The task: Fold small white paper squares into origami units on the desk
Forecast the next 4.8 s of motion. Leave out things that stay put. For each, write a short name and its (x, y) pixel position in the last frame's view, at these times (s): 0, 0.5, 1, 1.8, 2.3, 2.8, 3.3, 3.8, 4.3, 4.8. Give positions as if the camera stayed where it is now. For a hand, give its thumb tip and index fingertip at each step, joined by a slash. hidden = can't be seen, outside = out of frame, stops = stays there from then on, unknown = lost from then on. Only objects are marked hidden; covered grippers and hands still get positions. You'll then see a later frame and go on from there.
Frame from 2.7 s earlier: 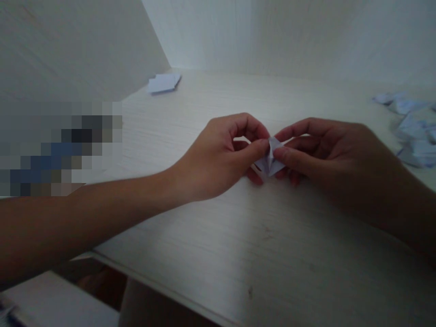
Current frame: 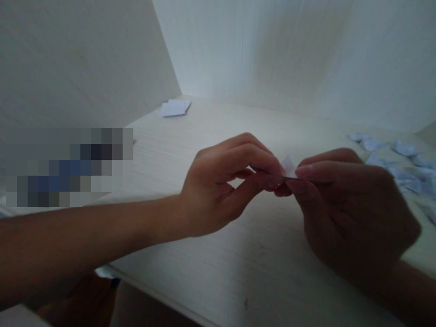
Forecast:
folded white paper origami piece: (289, 170) (285, 168) (288, 166) (280, 162) (278, 163) (278, 165) (276, 179) (278, 172) (274, 190) (272, 190)
left hand: (276, 176)/(289, 181) (275, 178)/(286, 180) (278, 180)/(296, 176) (280, 173)/(290, 175) (275, 177)/(282, 176) (272, 178)/(279, 177) (266, 185)/(274, 188) (272, 177)/(272, 177) (269, 197)/(272, 199) (266, 196)/(271, 197)
right hand: (289, 187)/(295, 179) (293, 178)/(295, 178) (297, 179)/(295, 172) (290, 177)/(288, 169) (283, 177)/(285, 175) (286, 171)/(285, 176) (280, 180)/(279, 189) (276, 179)/(280, 181) (273, 191)/(275, 203) (274, 196)/(277, 205)

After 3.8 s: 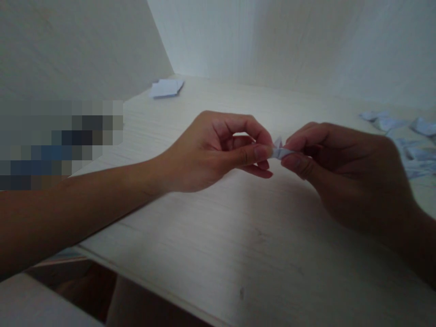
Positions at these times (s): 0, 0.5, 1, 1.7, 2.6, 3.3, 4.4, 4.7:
folded white paper origami piece: (280, 150) (274, 170) (273, 171) (272, 181) (267, 189) (271, 173) (273, 168) (273, 169)
left hand: (273, 156)/(272, 155) (269, 179)/(273, 180) (266, 178)/(272, 178) (270, 190)/(272, 189) (261, 196)/(265, 198) (248, 185)/(265, 190) (283, 162)/(278, 164) (289, 161)/(276, 164)
right hand: (277, 159)/(282, 161) (274, 171)/(276, 185) (275, 177)/(278, 188) (273, 182)/(278, 197) (281, 194)/(276, 210) (285, 181)/(273, 176) (270, 158)/(272, 163) (270, 157)/(272, 167)

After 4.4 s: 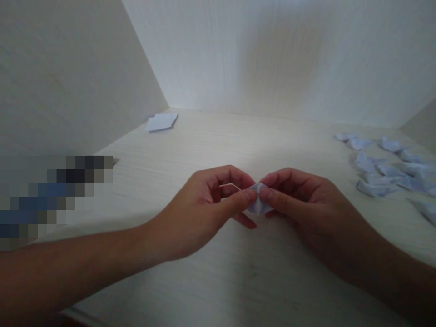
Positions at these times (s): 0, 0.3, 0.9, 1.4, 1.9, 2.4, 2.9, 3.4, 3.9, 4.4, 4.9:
folded white paper origami piece: (258, 201) (258, 203) (256, 203) (253, 201) (252, 200) (250, 203) (248, 205) (250, 208) (253, 214) (254, 217) (252, 220)
left hand: (266, 195)/(262, 196) (270, 195)/(261, 196) (265, 203)/(257, 197) (264, 206)/(255, 195) (257, 190)/(250, 187) (255, 191)/(251, 190) (252, 194)/(250, 194) (252, 204)/(250, 203) (253, 209)/(250, 204) (249, 209)/(250, 211) (252, 214)/(247, 215)
right hand: (254, 192)/(257, 195) (253, 192)/(258, 199) (251, 196)/(253, 203) (247, 194)/(249, 201) (247, 191)/(248, 200) (247, 197)/(243, 200) (251, 199)/(244, 204) (256, 200)/(250, 201) (257, 203)/(258, 203) (261, 206)/(261, 213) (263, 210)/(255, 213)

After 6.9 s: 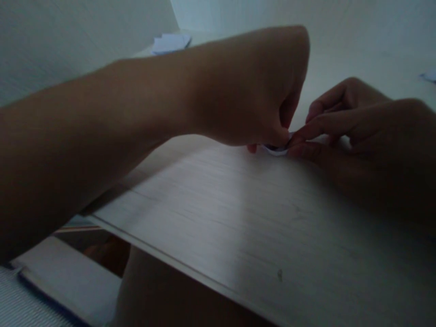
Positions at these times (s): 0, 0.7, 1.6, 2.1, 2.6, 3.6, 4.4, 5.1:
folded white paper origami piece: (278, 148) (318, 103) (357, 92) (356, 94) (357, 76) (358, 69) (320, 123) (305, 125)
left hand: (286, 138)/(271, 136) (321, 89)/(316, 97) (336, 111)/(345, 115) (337, 108)/(335, 119) (342, 116)/(337, 112) (334, 111)/(333, 109) (292, 132)/(298, 137) (301, 134)/(299, 137)
right hand: (298, 152)/(293, 159) (329, 111)/(325, 117) (363, 97)/(353, 105) (360, 97)/(352, 113) (359, 83)/(341, 93) (356, 73)/(341, 84) (330, 136)/(334, 126) (314, 133)/(305, 136)

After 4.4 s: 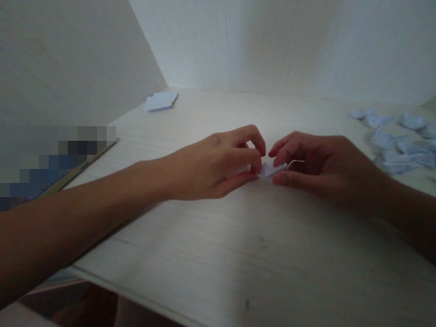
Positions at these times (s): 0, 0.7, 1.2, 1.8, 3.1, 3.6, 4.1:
folded white paper origami piece: (270, 169) (265, 166) (265, 162) stops
left hand: (253, 176)/(259, 178) (262, 174)/(261, 176) unknown
right hand: (276, 180)/(279, 171) (272, 172)/(267, 174) (268, 171)/(269, 170) (270, 166)/(270, 170) (277, 165)/(263, 157) (276, 165)/(262, 161) (275, 166)/(267, 163)

